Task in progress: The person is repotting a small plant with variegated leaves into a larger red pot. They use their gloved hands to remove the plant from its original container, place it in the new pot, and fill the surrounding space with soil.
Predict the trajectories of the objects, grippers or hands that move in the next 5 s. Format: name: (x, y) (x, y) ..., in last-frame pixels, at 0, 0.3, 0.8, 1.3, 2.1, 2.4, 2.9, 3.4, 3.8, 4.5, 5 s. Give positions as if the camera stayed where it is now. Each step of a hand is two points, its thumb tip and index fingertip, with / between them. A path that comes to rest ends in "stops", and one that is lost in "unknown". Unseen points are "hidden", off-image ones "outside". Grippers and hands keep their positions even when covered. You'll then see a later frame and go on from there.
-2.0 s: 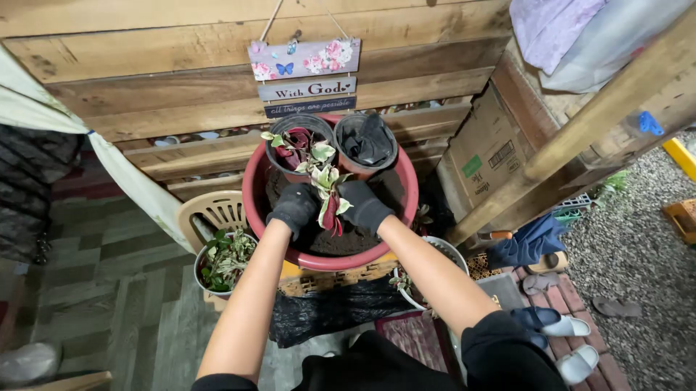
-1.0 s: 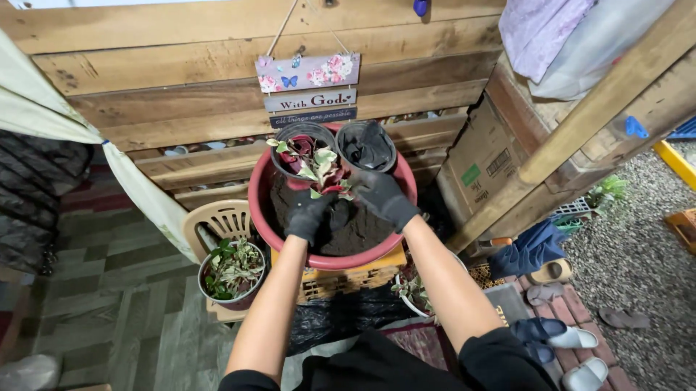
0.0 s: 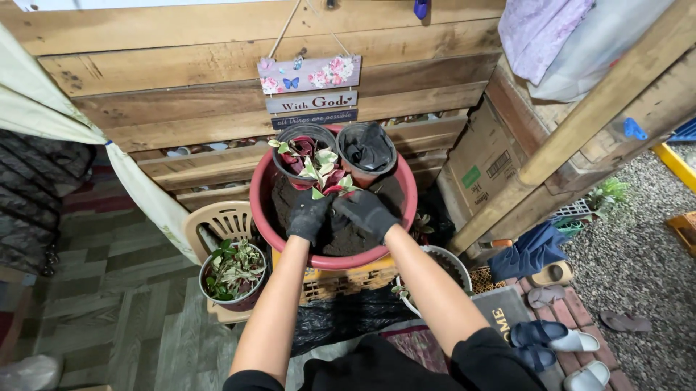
left hand: (332, 194)/(328, 194) (333, 199)/(327, 195) (335, 200)/(325, 193) (335, 201)/(322, 191) (321, 204)/(319, 202) (324, 203)/(322, 197) (327, 200)/(327, 204) (324, 212)/(321, 213) (326, 206)/(327, 204) (323, 206)/(325, 200) (321, 202)/(317, 192)
right hand: (336, 206)/(343, 209) (339, 209)/(338, 213) (334, 216)/(340, 211) (343, 210)/(339, 206) (339, 203)/(337, 204) (343, 204)/(337, 201) (343, 208)/(338, 200) (342, 213)/(336, 203) (345, 209)/(339, 201) (344, 202)/(341, 196) (349, 199)/(344, 184)

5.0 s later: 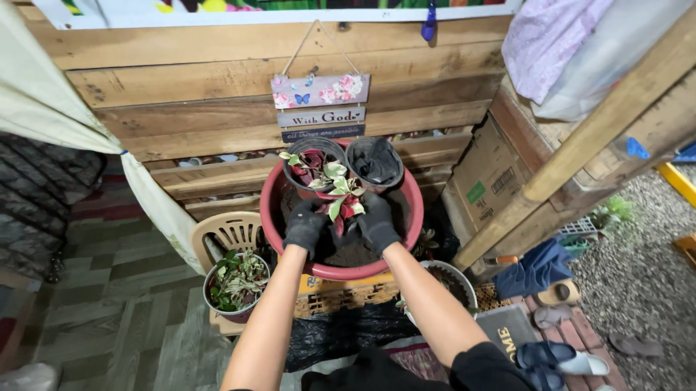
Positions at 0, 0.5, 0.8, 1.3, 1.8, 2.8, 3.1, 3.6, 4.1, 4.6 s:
variegated plant in black grow bag: (344, 211) (338, 208) (341, 210) (337, 219) (333, 221) (343, 216) (344, 215) (340, 219) (338, 222) (337, 210)
left hand: (327, 211)/(323, 202) (327, 209)/(319, 206) (323, 229)/(327, 202) (329, 226)/(328, 213) (327, 226)/(332, 219) (342, 219)/(340, 206) (325, 219)/(333, 209) (328, 213)/(326, 208) (326, 216)/(323, 209) (323, 219)/(320, 213)
right hand: (355, 209)/(350, 194) (345, 213)/(341, 203) (362, 233)/(354, 199) (347, 223)/(347, 218) (341, 223)/(343, 225) (361, 220)/(359, 214) (358, 231)/(354, 227) (358, 232)/(351, 222) (355, 239)/(352, 222) (365, 225)/(364, 201)

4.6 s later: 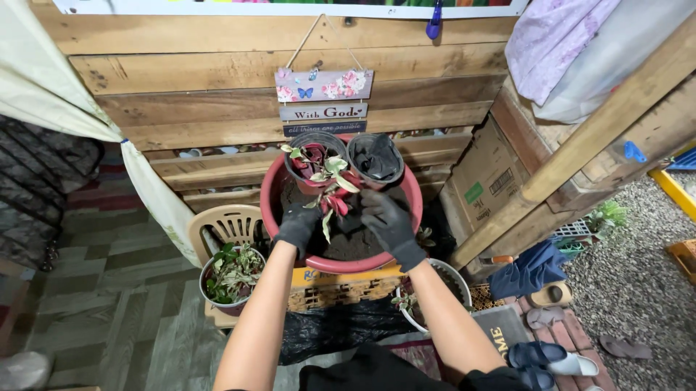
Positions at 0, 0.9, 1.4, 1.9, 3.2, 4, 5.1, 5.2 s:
variegated plant in black grow bag: (336, 205) (351, 205) (346, 210) (349, 218) (351, 222) (352, 213) stops
left hand: (322, 214)/(319, 208) (336, 213)/(341, 218) (338, 216)/(339, 233) (341, 224)/(341, 224) (344, 219)/(347, 210) (353, 215)/(357, 205) (343, 216)/(347, 209) (346, 216)/(348, 205)
right hand: (363, 219)/(363, 196) (361, 219)/(352, 209) (359, 208)/(349, 204) (355, 215)/(349, 214) (362, 212)/(357, 204) (371, 210)/(369, 208) (354, 239)/(350, 228) (358, 237)/(357, 227)

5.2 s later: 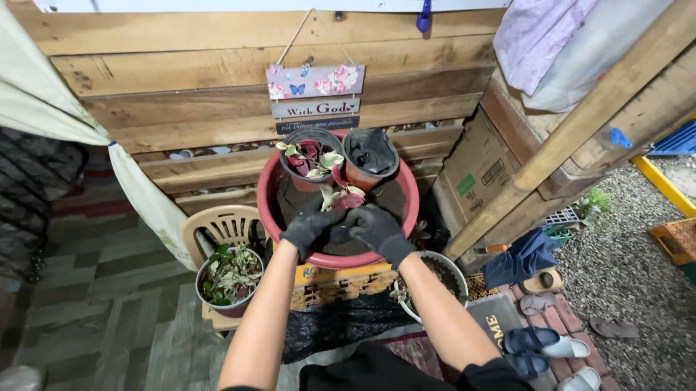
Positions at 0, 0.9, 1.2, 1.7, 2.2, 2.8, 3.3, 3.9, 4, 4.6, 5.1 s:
variegated plant in black grow bag: (341, 207) (336, 203) (352, 206) (338, 201) (349, 203) (410, 209) (425, 221) (409, 221) (413, 203) (395, 191) (380, 204)
left hand: (340, 214)/(341, 202) (310, 192)/(328, 195) (317, 182)/(345, 184) (306, 191)/(331, 194) (310, 194)/(327, 195) (365, 197)/(393, 199) (373, 210)/(393, 203) (372, 267)/(375, 249) (361, 285)/(374, 264) (361, 351)/(367, 327) (360, 310)/(360, 293)
right hand: (352, 234)/(351, 224) (346, 218)/(354, 193) (345, 222)/(351, 198) (339, 219)/(344, 190) (337, 222)/(349, 195) (398, 222)/(399, 202) (409, 240)/(403, 227) (409, 225)/(400, 221) (409, 207)/(404, 202) (395, 189)/(400, 176) (384, 214)/(387, 195)

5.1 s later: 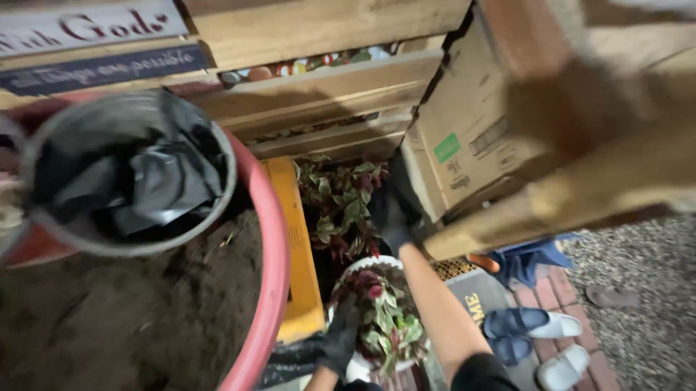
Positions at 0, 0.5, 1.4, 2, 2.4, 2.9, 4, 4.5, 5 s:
black plastic grow bag: hidden hidden (341, 206) (309, 244) (300, 271) (309, 278) (292, 280) (294, 275) (291, 272)
left hand: (354, 316)/(353, 299) (404, 339)/(407, 316) (333, 308)/(331, 291) (302, 275)/(275, 248) (286, 253)/(295, 249) (308, 258)/(296, 244) (278, 284)/(278, 262) stops
right hand: (375, 214)/(378, 194) (407, 295)/(398, 283) (348, 212)/(343, 207) (326, 239)/(335, 235) (310, 273)/(325, 271) (316, 272)/(320, 269) (314, 305)/(314, 287) (303, 322)/(297, 310) (318, 300)/(309, 278)

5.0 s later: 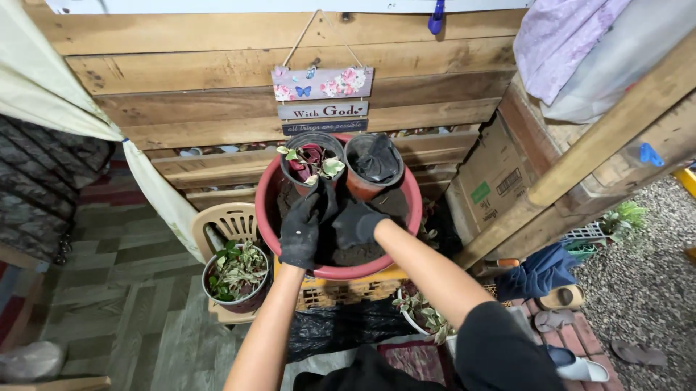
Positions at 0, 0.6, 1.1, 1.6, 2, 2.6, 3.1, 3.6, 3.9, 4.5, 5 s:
black plastic grow bag: (325, 203) (319, 200) (317, 198) (348, 207) (347, 208) (347, 200) (345, 209) (345, 200) (343, 205) (336, 215) (345, 209)
left hand: (314, 214)/(315, 194) (309, 208)/(308, 189) (305, 206)/(306, 191) (338, 207)/(339, 191) (342, 207)/(343, 187) (332, 203)/(338, 190) (334, 200)/(334, 188) (330, 201)/(334, 189) (332, 212)/(337, 191) (328, 206)/(328, 191) (332, 212)/(339, 193)
right hand: (342, 242)/(336, 224) (340, 233)/(337, 216) (339, 253)/(334, 244) (362, 196)/(351, 191) (347, 195)/(346, 191) (372, 228)/(367, 217) (339, 190)/(338, 188) (369, 204)/(369, 199) (369, 251)/(355, 227) (333, 201)/(333, 192) (361, 237)/(361, 221)

